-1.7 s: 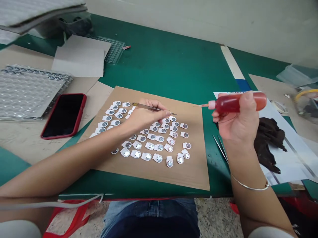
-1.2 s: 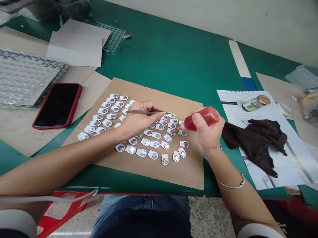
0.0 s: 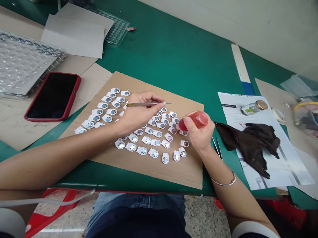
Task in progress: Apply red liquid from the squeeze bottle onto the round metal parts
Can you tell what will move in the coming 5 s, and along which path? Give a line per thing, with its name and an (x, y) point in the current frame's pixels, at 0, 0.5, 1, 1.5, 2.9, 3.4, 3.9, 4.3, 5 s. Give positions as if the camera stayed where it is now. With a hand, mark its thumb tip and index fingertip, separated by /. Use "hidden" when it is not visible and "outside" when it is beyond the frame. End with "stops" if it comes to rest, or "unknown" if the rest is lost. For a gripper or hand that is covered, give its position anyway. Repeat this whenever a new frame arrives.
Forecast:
red squeeze bottle: (194, 122) (217, 112) (215, 112) (199, 116) (193, 116) (194, 115) (196, 115) (196, 116) (198, 117)
thin metal pick tool: (148, 104) (162, 126) (164, 130) (167, 144) (166, 151) (166, 148) (163, 136) (162, 131) (161, 130)
left hand: (166, 105)/(164, 102) (175, 124)/(175, 124) (173, 129)/(174, 130) (170, 135)/(169, 138) (171, 137)/(170, 140) (171, 136)/(169, 141) (167, 132)/(170, 134) (171, 129)/(172, 132) (170, 128)/(172, 131)
right hand: (185, 118)/(188, 118) (221, 104)/(213, 109) (215, 105)/(210, 107) (190, 113)/(192, 112) (183, 115)/(188, 113) (184, 114)/(189, 113) (186, 113)/(191, 113) (184, 115)/(190, 114) (188, 114)/(192, 115)

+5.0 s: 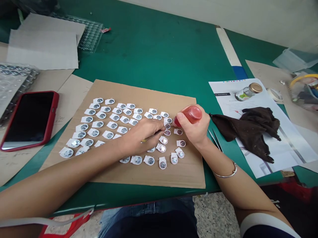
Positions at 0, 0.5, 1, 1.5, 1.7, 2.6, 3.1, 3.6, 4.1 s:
red squeeze bottle: (189, 115) (188, 116) (187, 117) (187, 117) (187, 117) (185, 119) (186, 118) (204, 103) (201, 105)
thin metal pick tool: (152, 136) (152, 135) (151, 132) (151, 130) (150, 129) (149, 124) (149, 123) (154, 118) (156, 125)
left hand: (162, 132)/(165, 135) (161, 132)/(164, 134) (161, 131)/(165, 132) (161, 130)/(164, 132) (162, 129)/(164, 131) (162, 127)/(163, 128) (162, 127)/(162, 128) (166, 118)/(165, 119) (166, 124)/(166, 126)
right hand: (177, 115)/(182, 114) (176, 115)/(182, 114) (175, 116)/(181, 115) (176, 117)/(181, 116) (176, 117)/(181, 116) (173, 118)/(178, 116) (178, 115)/(182, 114) (203, 94)/(200, 97) (198, 98)/(196, 100)

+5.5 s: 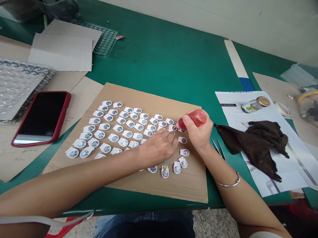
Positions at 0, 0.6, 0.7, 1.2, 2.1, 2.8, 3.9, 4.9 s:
red squeeze bottle: (193, 120) (193, 118) (193, 119) (196, 118) (200, 122) (198, 121) (197, 123) (194, 124)
thin metal pick tool: (167, 153) (167, 154) (167, 154) (165, 147) (162, 140) (161, 140) (159, 133) (158, 127)
left hand: (170, 141)/(171, 144) (168, 141)/(170, 146) (168, 141)/(170, 146) (164, 140)/(168, 144) (169, 136)/(169, 139) (171, 136)/(168, 139) (171, 132)/(171, 134) (170, 130)/(170, 131)
right hand: (183, 118)/(188, 116) (184, 116)/(188, 115) (184, 116)/(189, 115) (185, 117)/(191, 116) (189, 119)/(196, 117) (186, 120)/(193, 118) (185, 121)/(192, 120) (183, 123)/(189, 120)

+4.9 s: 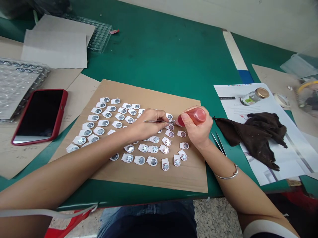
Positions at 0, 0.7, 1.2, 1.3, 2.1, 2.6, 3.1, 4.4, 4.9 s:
red squeeze bottle: (192, 117) (192, 117) (211, 92) (207, 93) (199, 98) (188, 103) (184, 104) (186, 103) (187, 104)
thin metal pick tool: (157, 122) (156, 121) (157, 112) (157, 116) (157, 121) (161, 137) (163, 140) (161, 138) (158, 130)
left hand: (168, 124)/(169, 125) (168, 124)/(169, 125) (167, 115)/(167, 116) (165, 115)/(167, 116) (164, 120)/(165, 122) (160, 128)/(163, 132) (160, 129)/(164, 133) (160, 128)/(164, 132) (163, 125)/(163, 128)
right hand: (181, 116)/(187, 113) (181, 116)/(187, 113) (214, 81)/(207, 93) (208, 81)/(202, 92) (199, 91)/(195, 96) (180, 100)/(184, 100) (175, 102)/(181, 103) (176, 101)/(183, 100) (177, 102)/(184, 100)

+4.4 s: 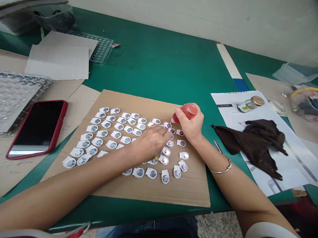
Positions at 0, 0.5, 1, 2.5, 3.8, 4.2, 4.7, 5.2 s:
red squeeze bottle: (185, 113) (186, 114) (186, 115) (198, 113) (188, 124) (189, 124) (191, 123) (191, 123)
thin metal pick tool: (161, 149) (157, 140) (156, 137) (155, 131) (153, 122) stops
left hand: (160, 138)/(164, 142) (163, 135)/(163, 138) (163, 134)/(163, 137) (164, 131)/(164, 134) (164, 127)/(164, 127) stops
right hand: (176, 111)/(182, 110) (176, 113)/(183, 110) (175, 114)/(184, 111) (192, 111)/(194, 105) (178, 123)/(183, 120) (179, 122)/(183, 119) (181, 121)/(185, 119) (181, 121)/(185, 119)

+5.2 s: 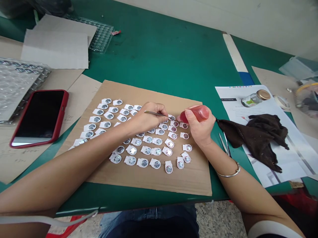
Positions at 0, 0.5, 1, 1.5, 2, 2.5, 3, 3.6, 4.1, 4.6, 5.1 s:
red squeeze bottle: (195, 114) (196, 114) (196, 113) (196, 113) (203, 93) (196, 102) (195, 104) (184, 108) stops
thin metal pick tool: (157, 114) (156, 114) (156, 114) (156, 113) (150, 116) (150, 128) (152, 129) (162, 146) stops
left hand: (168, 119)/(166, 119) (168, 118)/(167, 119) (167, 118)/(166, 119) (168, 119)/(167, 119) (163, 116)/(162, 117) (161, 125)/(162, 125) (162, 126)/(163, 126) (159, 134)/(161, 139) stops
right hand: (185, 112)/(189, 111) (187, 112)/(190, 111) (188, 110)/(191, 110) (189, 110)/(192, 109) (204, 81)/(199, 89) (192, 96)/(191, 97) (191, 97)/(190, 97) (175, 105)/(179, 106) (170, 109)/(176, 108) (170, 109)/(176, 107) (171, 106)/(178, 105)

